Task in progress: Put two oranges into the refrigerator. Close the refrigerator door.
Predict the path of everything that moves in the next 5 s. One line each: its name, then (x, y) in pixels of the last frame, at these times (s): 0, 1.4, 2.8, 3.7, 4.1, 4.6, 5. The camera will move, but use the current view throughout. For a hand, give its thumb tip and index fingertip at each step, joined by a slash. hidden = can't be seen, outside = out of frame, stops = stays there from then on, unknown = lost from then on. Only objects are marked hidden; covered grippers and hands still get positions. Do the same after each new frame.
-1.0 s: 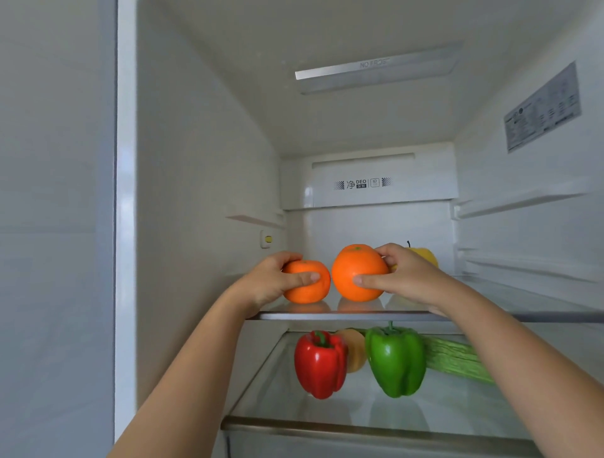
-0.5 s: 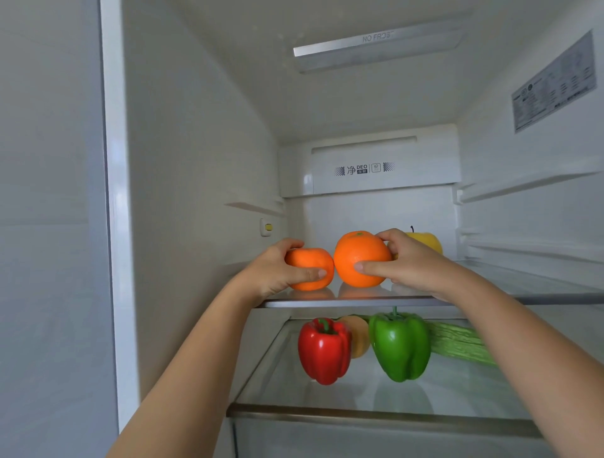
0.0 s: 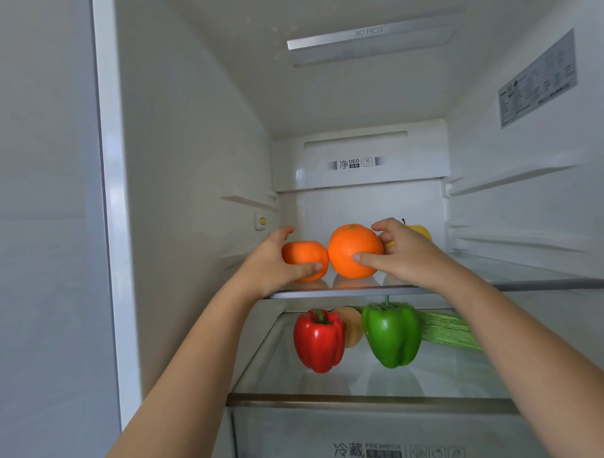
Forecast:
left hand: (320, 265)/(294, 223) outside unknown
right hand: (351, 255)/(365, 224) outside unknown

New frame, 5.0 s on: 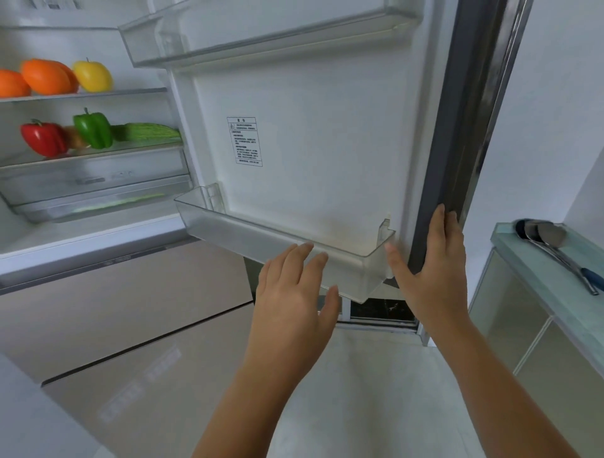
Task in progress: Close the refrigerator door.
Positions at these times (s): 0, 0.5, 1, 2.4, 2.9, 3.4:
refrigerator door: (307, 134) (276, 158) (192, 201) outside outside outside
left hand: (331, 284)/(319, 258) (229, 381)/(222, 345) outside outside outside outside
right hand: (388, 243)/(440, 202) (295, 314)/(370, 264) outside/(184, 353) outside outside outside

